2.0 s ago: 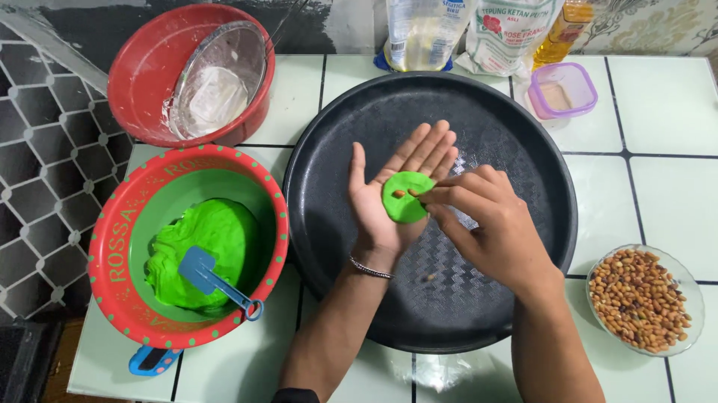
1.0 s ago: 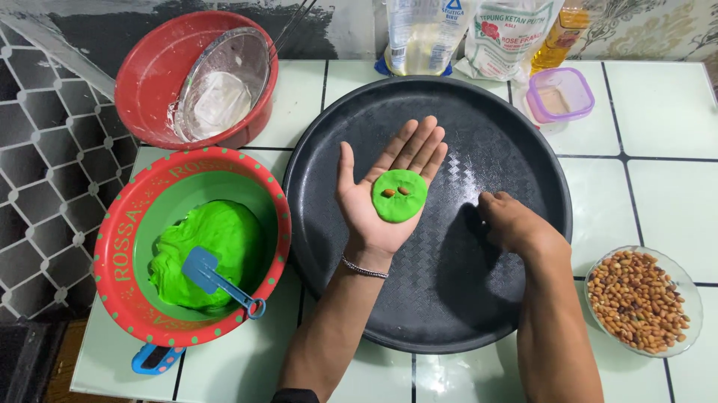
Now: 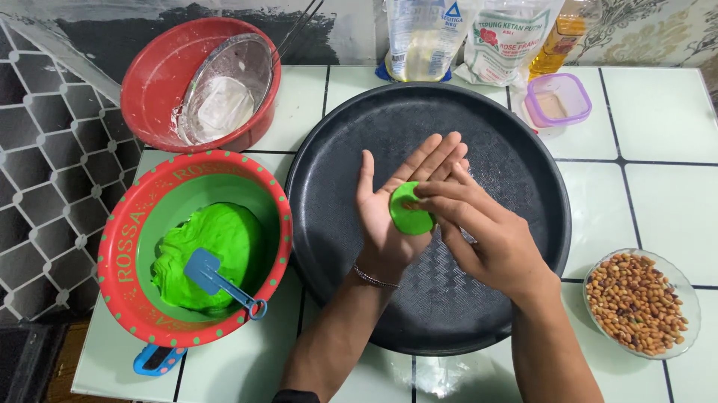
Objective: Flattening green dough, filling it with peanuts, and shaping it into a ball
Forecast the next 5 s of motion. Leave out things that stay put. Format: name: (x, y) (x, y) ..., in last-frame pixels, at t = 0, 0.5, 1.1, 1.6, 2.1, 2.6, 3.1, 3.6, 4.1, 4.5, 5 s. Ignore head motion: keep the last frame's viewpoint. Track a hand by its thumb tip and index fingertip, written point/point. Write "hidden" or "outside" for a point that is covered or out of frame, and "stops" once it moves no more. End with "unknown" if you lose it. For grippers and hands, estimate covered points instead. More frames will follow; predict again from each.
small piece of green dough: (412, 208) (412, 207) (424, 215) (445, 240) (423, 212) (419, 217) (429, 218) (447, 234) (430, 228) (425, 229) (442, 206)
left hand: (367, 151)/(440, 138) (361, 150)/(435, 134) (390, 151)/(472, 155) (435, 173)/(497, 194) (372, 143)/(479, 152) (367, 145)/(486, 158) (378, 144)/(491, 158) (412, 168)/(496, 182) (381, 150)/(469, 142) (371, 147)/(465, 135) (393, 154)/(475, 150)
right hand: (441, 219)/(421, 206) (428, 238)/(419, 204) (442, 212)/(444, 202) (453, 218)/(479, 196) (444, 225)/(450, 201) (457, 218)/(468, 208) (453, 226)/(456, 202) (433, 234)/(445, 220) (432, 244)/(429, 214) (430, 245)/(431, 216) (434, 230)/(442, 180)

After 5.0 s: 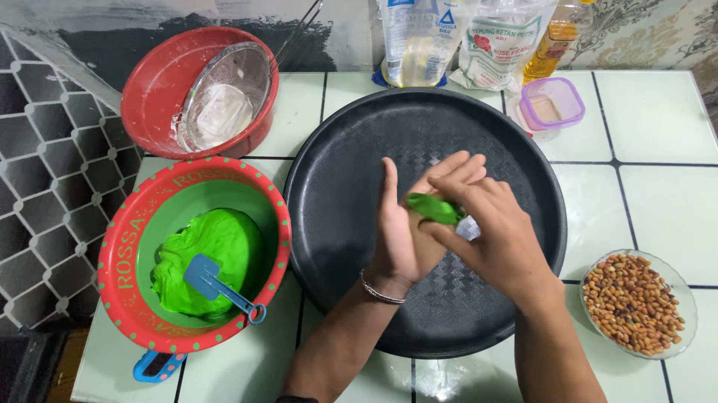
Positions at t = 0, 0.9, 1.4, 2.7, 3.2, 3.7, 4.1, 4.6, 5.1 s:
small piece of green dough: (434, 208) (408, 198) (407, 197) (408, 200) (414, 201) (413, 201) (421, 202) stops
left hand: (385, 158)/(466, 152) (363, 151)/(440, 145) (364, 152)/(442, 143) (365, 157)/(443, 145) (370, 157)/(447, 147) (374, 157)/(452, 149) (375, 158)/(454, 150) (377, 159)/(452, 152) (380, 162)/(454, 152)
right hand: (427, 232)/(434, 183) (445, 207)/(448, 195) (442, 207)/(441, 192) (434, 213)/(439, 198) (432, 214)/(440, 198) (445, 204)/(443, 198) (441, 208)/(448, 197) (441, 204)/(443, 195) (439, 206)/(439, 197)

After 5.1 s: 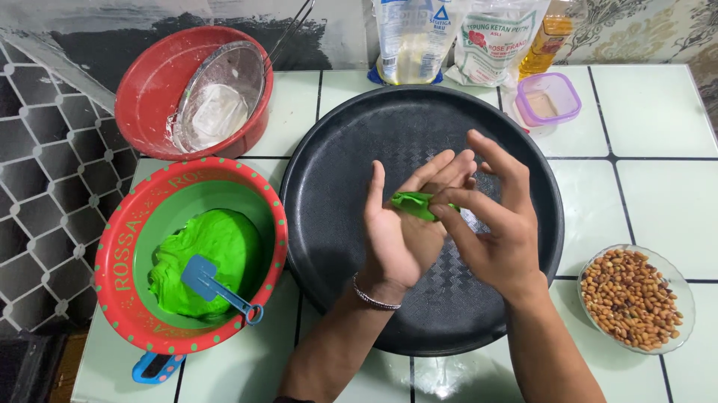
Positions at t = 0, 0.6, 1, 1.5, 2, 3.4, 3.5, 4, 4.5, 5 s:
small piece of green dough: (418, 205) (417, 207) (425, 208) (429, 209) (428, 211) (428, 215) (430, 219) (435, 216) stops
left hand: (378, 162)/(452, 152) (382, 164)/(456, 155) (386, 166)/(459, 155) (374, 166)/(464, 154) (372, 168)/(465, 157) (379, 170)/(460, 159) (376, 171)/(459, 162) (384, 174)/(465, 159) (381, 174)/(461, 160) (381, 172)/(458, 163)
right hand: (437, 206)/(437, 197) (435, 207)/(431, 203) (435, 210)/(431, 199) (434, 208)/(427, 197) (426, 214)/(423, 203) (415, 220)/(416, 197) (415, 218)/(415, 207) (413, 224)/(415, 201) (421, 219)/(419, 202) (414, 220)/(416, 209)

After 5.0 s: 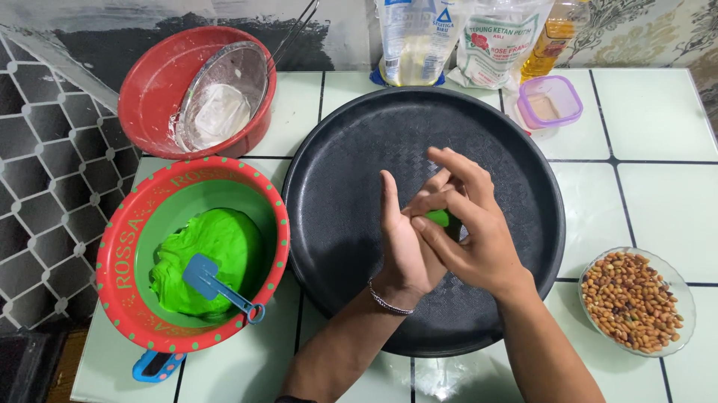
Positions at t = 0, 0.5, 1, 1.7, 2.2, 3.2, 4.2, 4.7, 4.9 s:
small piece of green dough: (440, 218) (437, 209) (430, 206) (414, 201) (413, 200) (409, 197) (423, 194) (414, 202) (432, 196)
left hand: (383, 172)/(460, 164) (371, 168)/(460, 152) (365, 165)/(456, 153) (352, 163)/(437, 144) (351, 162)/(433, 144) (336, 165)/(421, 138) (390, 161)/(444, 152) (383, 168)/(441, 161) (387, 165)/(449, 162)
right hand: (416, 219)/(417, 209) (433, 205)/(430, 198) (438, 205)/(440, 198) (428, 214)/(436, 186) (437, 207)/(444, 182) (444, 200)/(450, 184) (439, 195)/(445, 177) (418, 210)/(417, 194) (434, 199)/(435, 180)

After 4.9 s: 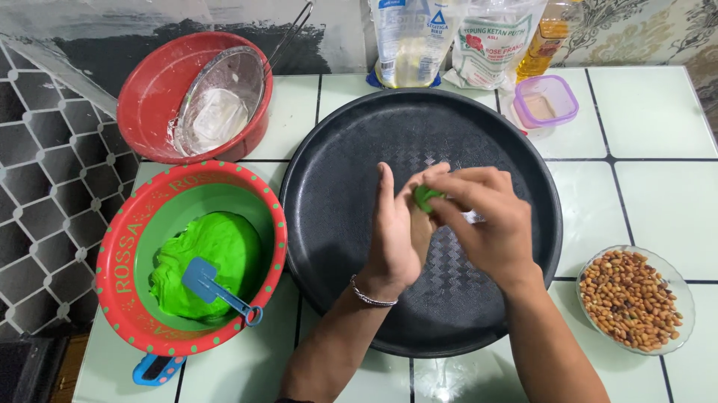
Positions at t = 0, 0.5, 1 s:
small piece of green dough: (427, 197) (450, 188) (443, 187)
left hand: (382, 167)/(444, 163) (440, 193)/(448, 156) (444, 192)/(444, 165)
right hand: (429, 200)/(430, 181) (455, 189)/(468, 159) (467, 186)/(454, 169)

